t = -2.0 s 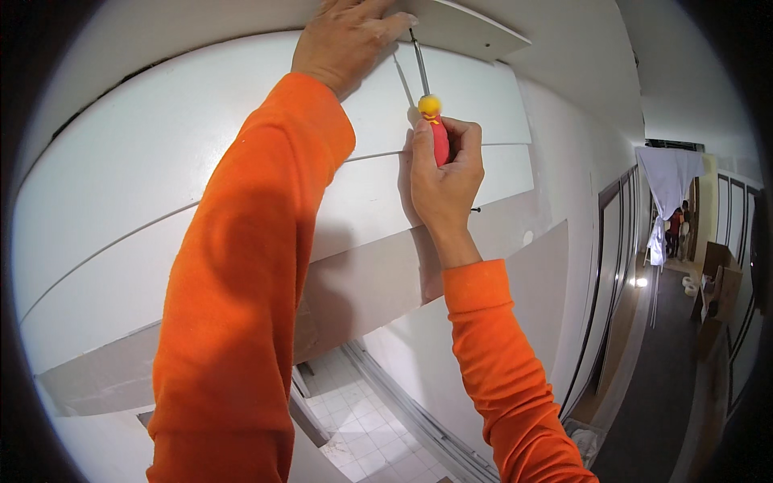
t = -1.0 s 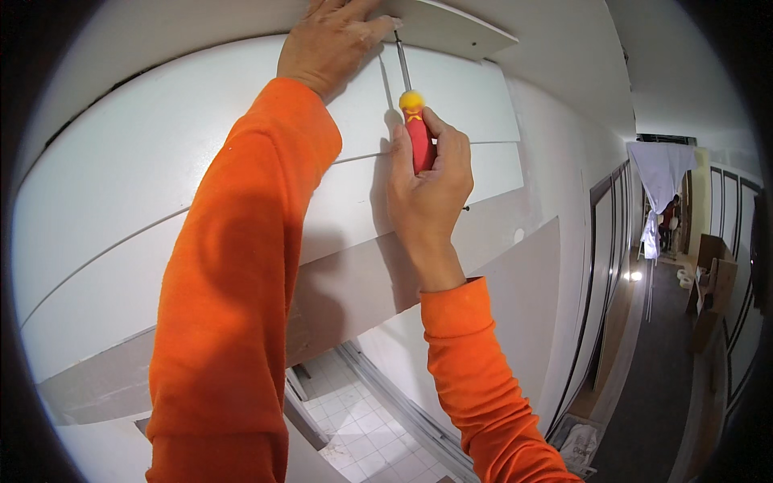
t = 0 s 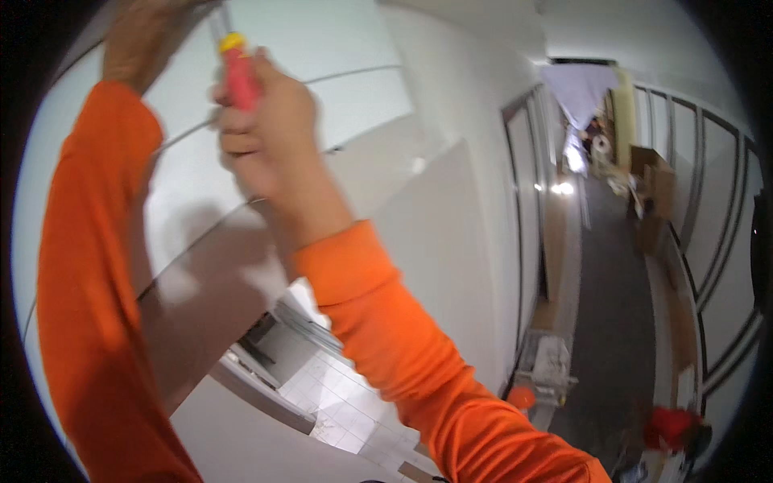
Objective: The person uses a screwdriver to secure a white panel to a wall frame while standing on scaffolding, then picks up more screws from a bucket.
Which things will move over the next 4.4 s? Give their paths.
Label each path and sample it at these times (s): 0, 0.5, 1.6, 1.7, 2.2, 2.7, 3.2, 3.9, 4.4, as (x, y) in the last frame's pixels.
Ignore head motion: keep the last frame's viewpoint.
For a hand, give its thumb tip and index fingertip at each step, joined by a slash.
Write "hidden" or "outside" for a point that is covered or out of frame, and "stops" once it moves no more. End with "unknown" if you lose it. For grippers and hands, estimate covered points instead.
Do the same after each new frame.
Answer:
red and yellow screwdriver: (233, 48) (275, 26) (281, 27) (287, 25) (293, 22) (267, 34) (275, 31) stops
right hand: (246, 53)/(254, 55) (299, 34)/(296, 41) (285, 48)/(298, 44) (287, 48)/(310, 37) (299, 47)/(322, 30) (263, 50)/(259, 57) (264, 55)/(288, 37) (270, 57)/(287, 30) (268, 50)/(289, 37)

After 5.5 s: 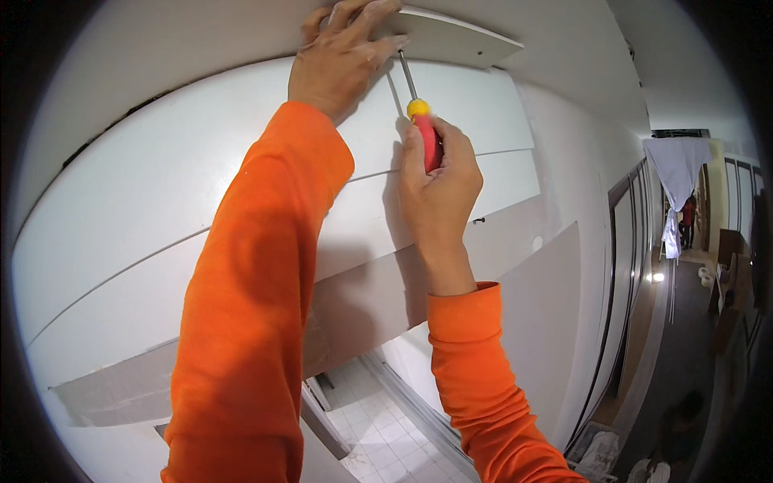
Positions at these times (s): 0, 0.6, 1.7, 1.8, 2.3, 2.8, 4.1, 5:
red and yellow screwdriver: (419, 112) (430, 114) (411, 126) (410, 131) (402, 123) (396, 129) (409, 119) (395, 125)
black screw: (400, 52) (404, 54) (389, 61) (386, 67) (370, 58) (365, 62) (377, 55) (363, 60)
left hand: (392, 52)/(399, 41) (394, 55)/(404, 43) (340, 65)/(348, 62) (338, 87)/(346, 88) (384, 74)/(391, 86) (380, 69)/(380, 82) stops
right hand: (418, 130)/(422, 126) (425, 128)/(438, 119) (412, 145)/(428, 133) (410, 149)/(428, 136) (415, 137)/(407, 144) (395, 167)/(407, 164) (453, 161)/(436, 166) (436, 177)/(412, 179)

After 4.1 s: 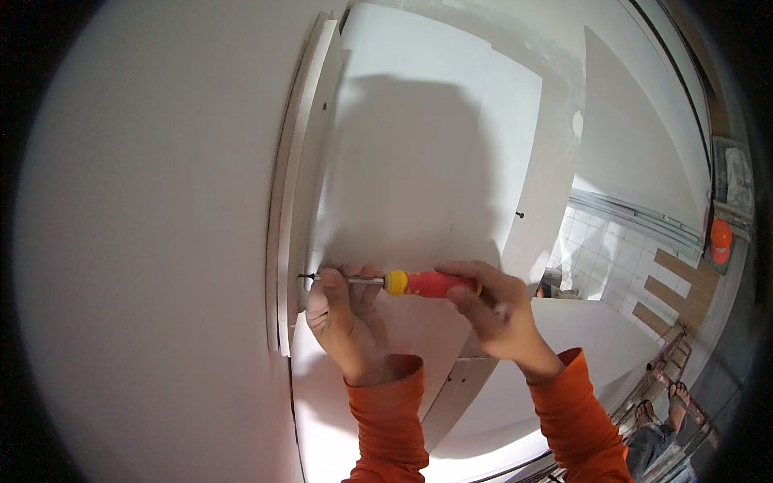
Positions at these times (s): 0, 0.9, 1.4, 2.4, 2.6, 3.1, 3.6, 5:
right hand: (462, 285)/(450, 271) (458, 268)/(444, 276) (461, 280)/(448, 278) (460, 274)/(447, 280) (457, 280)/(445, 285) (459, 272)/(445, 272) (459, 288)/(447, 272) (451, 283)/(435, 289)

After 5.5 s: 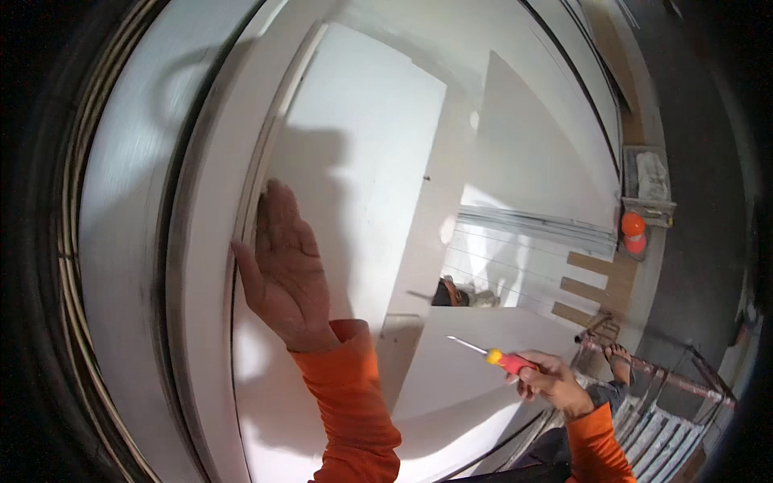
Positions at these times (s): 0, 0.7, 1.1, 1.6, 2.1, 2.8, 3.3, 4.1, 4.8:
red and yellow screwdriver: (495, 357) (615, 455) (638, 470) hidden (678, 398) outside outside outside outside
left hand: (229, 251)/(259, 192) (247, 350)/(264, 327) (461, 439)/(466, 437) outside outside outside outside outside outside
right hand: (522, 370)/(511, 361) (599, 464)/(598, 462) (624, 467)/(618, 475) unknown

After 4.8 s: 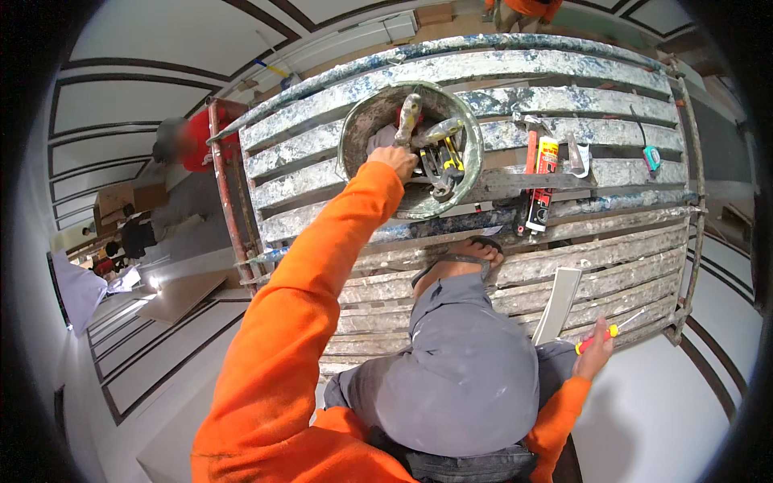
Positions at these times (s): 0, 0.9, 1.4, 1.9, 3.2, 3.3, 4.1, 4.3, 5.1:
red and yellow screwdriver: (612, 331) (608, 338) (605, 338) (605, 337) (523, 177) (522, 178) (520, 181) stops
left hand: (403, 165)/(405, 166) (407, 168)/(402, 170) (405, 171)/(403, 168) (406, 168)/(402, 171) (431, 185)/(425, 183) (426, 186)/(421, 183) (437, 178)/(431, 179) (443, 179)/(435, 179) (445, 187)/(445, 177)
right hand: (602, 320)/(600, 321) (599, 330)/(596, 332) (595, 330)/(593, 332) (595, 330)/(593, 331) (505, 173)/(515, 190) (504, 173)/(514, 190) (501, 175)/(511, 190) stops

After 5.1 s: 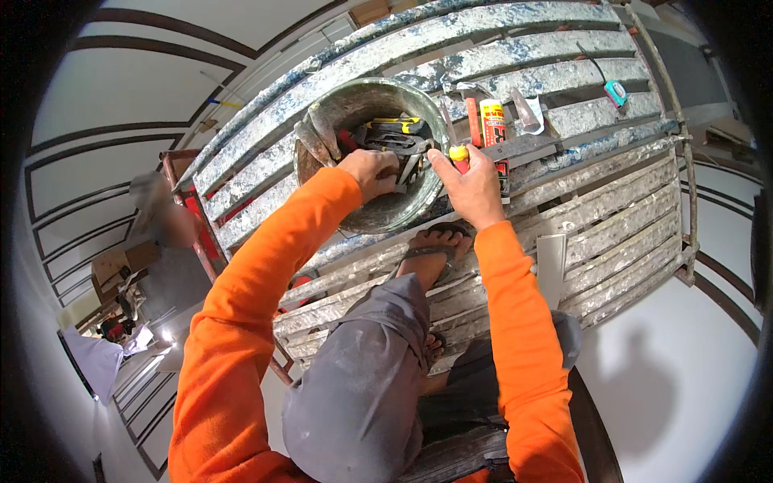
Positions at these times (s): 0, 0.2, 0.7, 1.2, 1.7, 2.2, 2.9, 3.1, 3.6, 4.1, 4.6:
red and yellow screwdriver: (459, 155) (464, 155) (419, 157) (480, 158) (525, 223) (489, 214) (518, 297) (538, 295) (540, 296) (533, 283) (465, 273)
small dark screw: hidden hidden hidden hidden hidden hidden hidden hidden hidden (376, 180) (424, 254)
left hand: (391, 181)/(390, 172) (378, 158)/(376, 159) (365, 151)/(370, 150) (385, 178)/(384, 177) (382, 171)/(379, 174) (363, 174)/(360, 168) (387, 178)/(378, 181) (390, 181)/(382, 185) (386, 178)/(381, 178) (372, 173)/(377, 172) (407, 249)/(402, 246)
right hand: (434, 154)/(453, 165) (435, 153)/(457, 165) (394, 168)/(404, 167) (451, 163)/(452, 169) (496, 220)/(495, 222) (469, 214)/(477, 215) (501, 293)/(504, 288) (519, 290)/(521, 288) (524, 290)/(525, 289) (517, 281)/(518, 280) (440, 271)/(443, 260)

